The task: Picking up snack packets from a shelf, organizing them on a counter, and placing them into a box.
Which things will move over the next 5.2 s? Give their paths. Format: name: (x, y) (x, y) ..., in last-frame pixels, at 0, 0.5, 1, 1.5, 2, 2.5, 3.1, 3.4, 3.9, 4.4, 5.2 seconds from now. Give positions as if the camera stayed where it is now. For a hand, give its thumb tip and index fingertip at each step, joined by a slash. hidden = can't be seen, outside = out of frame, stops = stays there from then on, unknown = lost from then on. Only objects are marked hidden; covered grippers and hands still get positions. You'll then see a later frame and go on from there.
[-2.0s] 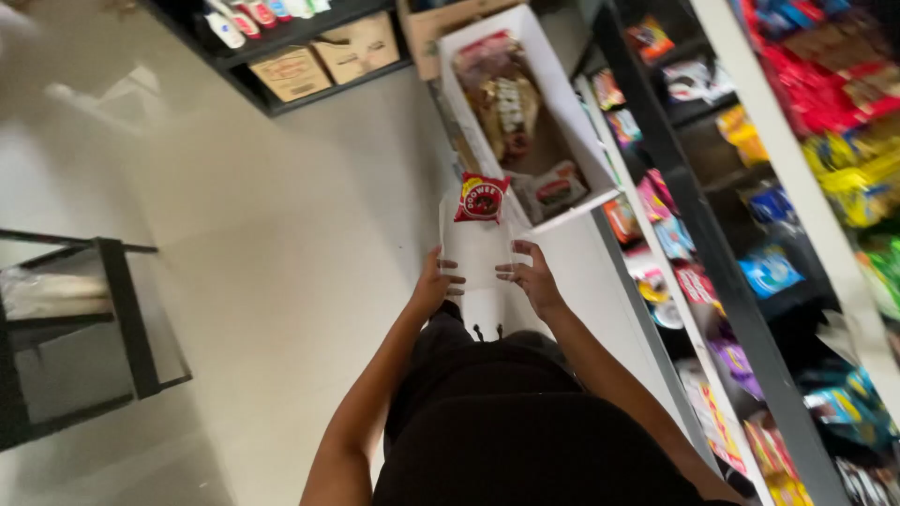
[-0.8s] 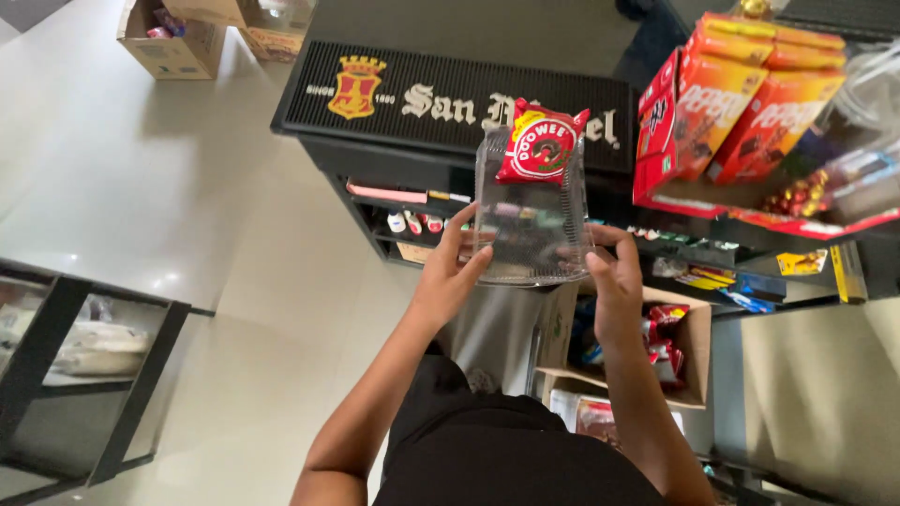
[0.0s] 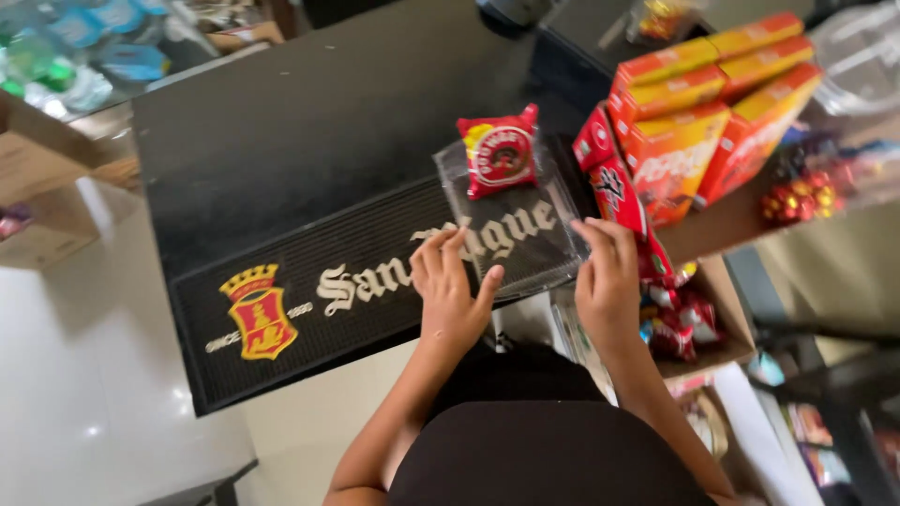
red Doowee snack packet: hidden hidden (709, 316) (709, 316) (701, 312) (673, 342) (680, 316) (518, 251) (511, 245) (505, 232) (501, 210)
red Doowee snack packet: hidden hidden (716, 331) (686, 323) (663, 327) (668, 324) (560, 320) (432, 294) (392, 260) (375, 224) (383, 234)
left hand: (500, 268)/(461, 230) (658, 339)/(664, 325) (685, 344)/(696, 332) (687, 349)/(693, 314) (668, 324)/(648, 304) (665, 330)/(653, 307) (552, 326)/(519, 301) (429, 289)/(389, 277) (390, 256)/(355, 246) (382, 225)/(352, 208) (386, 232)/(353, 222)
right hand: (594, 257)/(580, 224) (663, 346)/(663, 330) (745, 357)/(760, 345) (679, 334)/(698, 323) (706, 321)/(729, 306) (665, 349)/(688, 338) (663, 358)/(671, 286) (510, 287)/(517, 222) (517, 223)/(505, 199) (490, 236)/(496, 203) (512, 177)/(513, 168)

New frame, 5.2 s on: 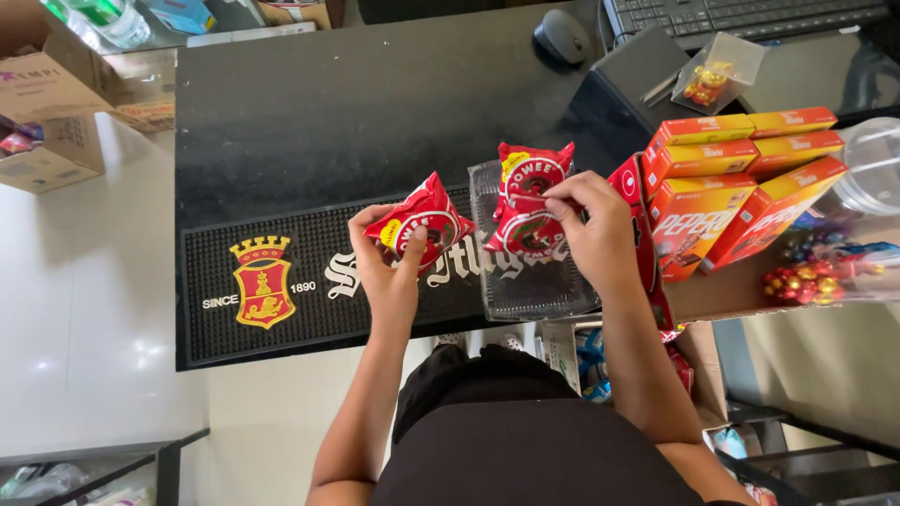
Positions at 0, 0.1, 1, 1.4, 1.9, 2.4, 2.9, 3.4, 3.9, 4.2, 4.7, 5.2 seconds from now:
red Doowee snack packet: (529, 231) (528, 231) (511, 214) (531, 243) (531, 205) (546, 195) stops
red Doowee snack packet: (420, 228) (419, 231) (414, 253) (414, 253) (414, 253) (414, 253) (419, 248) (425, 232) (564, 217) (554, 242) (541, 242) (549, 246)
left hand: (420, 227)/(389, 211) (418, 231)/(384, 213) (490, 214)/(493, 194) (524, 215)/(518, 204) (541, 198)/(541, 156) (536, 212)/(548, 150) (445, 252)/(415, 197) (442, 245)/(406, 206) (549, 244)/(560, 184) (520, 232)/(529, 214) (520, 250)/(519, 218) (547, 228)/(495, 169)
right hand: (549, 201)/(552, 193) (558, 194)/(561, 193) (571, 223)/(590, 201) (533, 257)/(542, 221) (548, 206)/(548, 186) (547, 214)/(579, 166) (520, 236)/(537, 190) (525, 301)/(522, 295) (556, 271)/(559, 254) (559, 258)/(594, 215) (548, 271)/(574, 235) (557, 263)/(563, 250)

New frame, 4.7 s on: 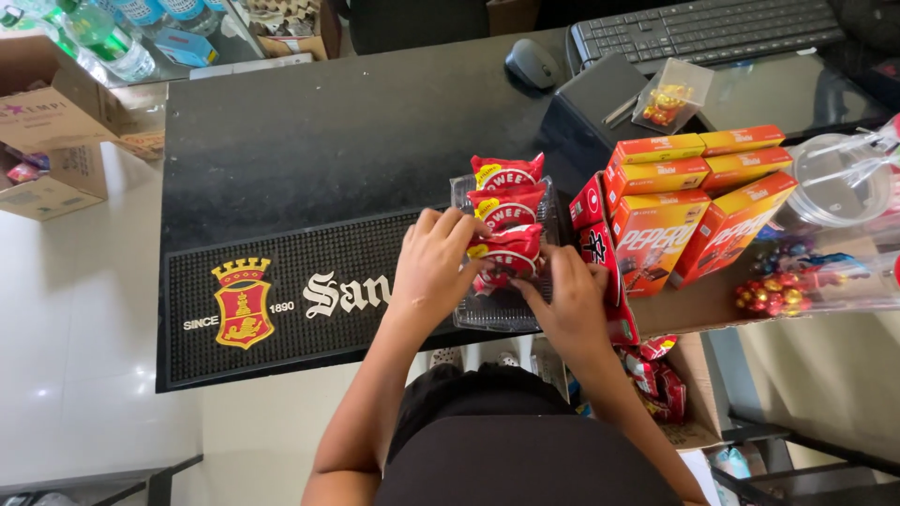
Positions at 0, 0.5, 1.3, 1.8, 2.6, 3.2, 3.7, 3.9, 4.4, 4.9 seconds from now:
red Doowee snack packet: (506, 256) (517, 261) (524, 245) (522, 257) stops
left hand: (485, 264)/(481, 233) (513, 242)/(462, 186) (529, 237)/(475, 190) (661, 409)/(673, 431) (626, 394)/(634, 382) (661, 406)/(681, 364) (656, 374)/(638, 355) (650, 401)/(646, 372) (652, 373)/(645, 342) (664, 359)/(646, 340)
right hand: (517, 284)/(540, 249) (525, 276)/(528, 264) (553, 278)/(546, 265) (690, 404)/(699, 437) (664, 404)/(684, 380) (650, 402)/(654, 394) (660, 408)/(681, 394) (656, 393)/(663, 373) (657, 394)/(660, 374) (659, 379)/(662, 364)

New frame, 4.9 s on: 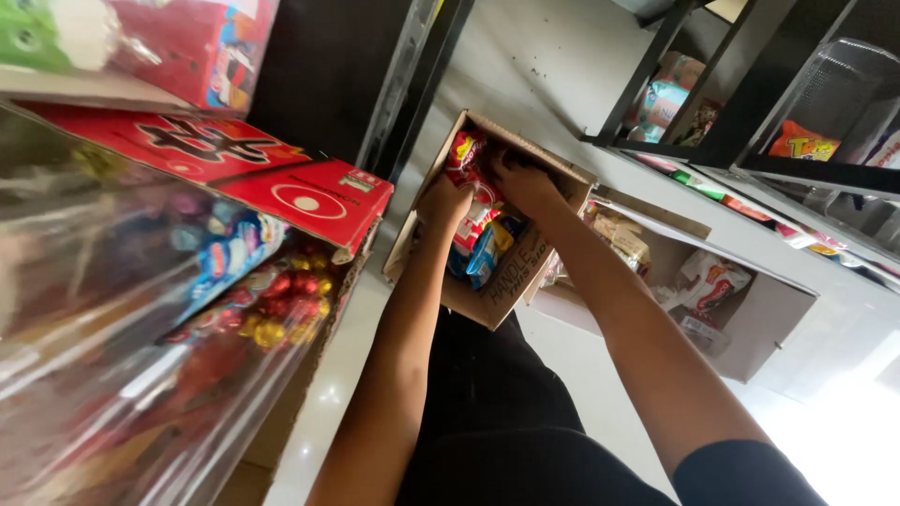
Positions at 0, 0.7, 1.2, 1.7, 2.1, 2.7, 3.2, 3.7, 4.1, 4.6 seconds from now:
red Doowee snack packet: hidden (502, 172) (504, 183) (483, 280) (484, 335) outside outside outside outside outside
red Doowee snack packet: (463, 155) (439, 216) (439, 222) (436, 249) (421, 327) outside outside outside stops
left hand: (477, 182)/(451, 172) (436, 242)/(432, 245) (434, 248)/(430, 248) (427, 279)/(421, 281) (405, 377)/(396, 360) outside outside outside outside outside
right hand: (502, 186)/(494, 163) (514, 202)/(499, 182) (510, 182)/(504, 178) (509, 301)/(493, 288) (502, 365)/(490, 360) outside outside outside outside outside

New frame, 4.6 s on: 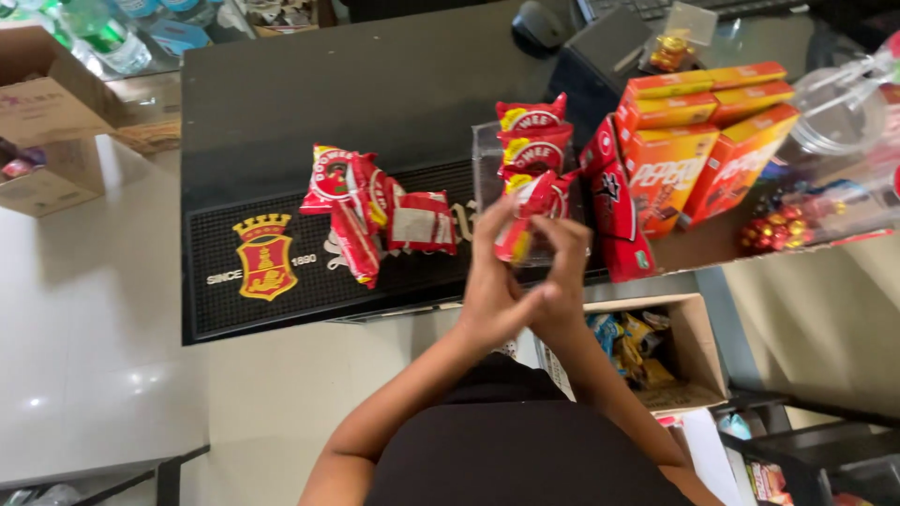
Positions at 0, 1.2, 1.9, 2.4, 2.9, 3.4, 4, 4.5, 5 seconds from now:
red Doowee snack packet: (523, 229) (553, 221) (538, 208) stops
red Doowee snack packet: (419, 222) (419, 222) (406, 221) (550, 232) (564, 232) (547, 236) stops
red Doowee snack packet: (354, 242) (354, 242) (331, 257) (421, 259) (465, 256) (500, 276) (515, 272) (456, 239) (408, 220)
left hand: (560, 276)/(520, 206) (534, 240)/(514, 194) (347, 268)/(294, 243) (406, 258)/(374, 227) (468, 228)/(451, 207) (518, 276)/(497, 248) (531, 259)/(495, 210) (445, 200)/(428, 199) (472, 170)/(444, 133)
right hand: (521, 266)/(546, 231) (554, 246)/(551, 227) (399, 257)/(393, 197) (560, 243)/(569, 207) (552, 249)/(576, 212) (545, 252)/(551, 218) (554, 232)/(553, 197) (583, 226)/(589, 206) (591, 204)/(599, 165)

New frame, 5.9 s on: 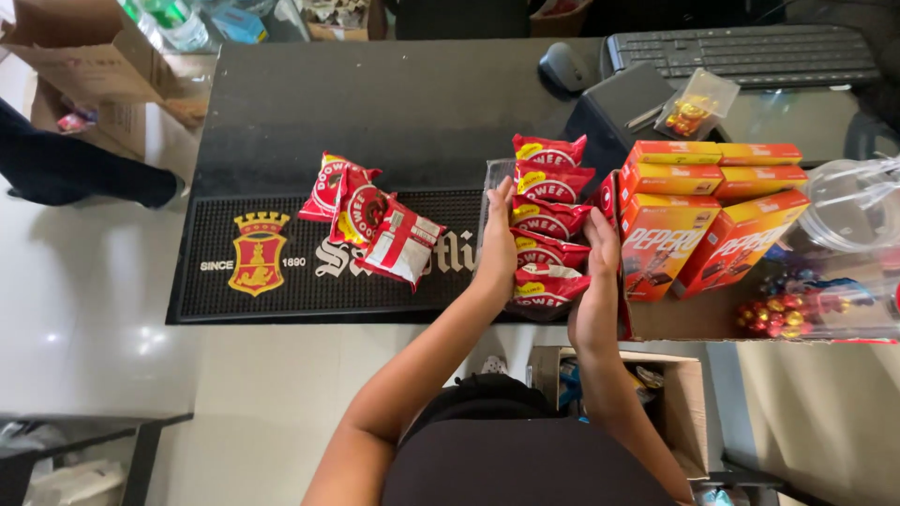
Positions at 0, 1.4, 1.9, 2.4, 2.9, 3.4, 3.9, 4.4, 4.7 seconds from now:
clear plastic tray: (541, 239) (522, 233) stops
red Doowee snack packet: (548, 253) (513, 244) stops
red Doowee snack packet: (548, 288) (494, 265) (494, 265) (494, 265) (494, 265) (494, 265) (494, 265) (494, 265) hidden
red Doowee snack packet: (401, 243) (397, 270) (408, 272) (445, 241) (479, 159) (485, 183) stops
red Doowee snack packet: (360, 209) (360, 209) (360, 209) (360, 209) (360, 209) (360, 209) (373, 213) (482, 251) (470, 246)
left hand: (489, 192)/(516, 179) (355, 279)/(364, 267) (387, 289)/(390, 251) (404, 209)/(406, 207) (465, 151)/(450, 147) (435, 179)/(429, 175) (339, 206)/(326, 213) (447, 237)/(427, 243) (445, 239)/(430, 245)
right hand: (601, 249)/(597, 212) (401, 290)/(400, 249) (408, 259)/(409, 229) (458, 263)/(477, 223) (522, 230)/(522, 198) (499, 231)/(495, 213) (475, 240)/(463, 234) (518, 277)/(513, 264) (492, 263)/(501, 233)

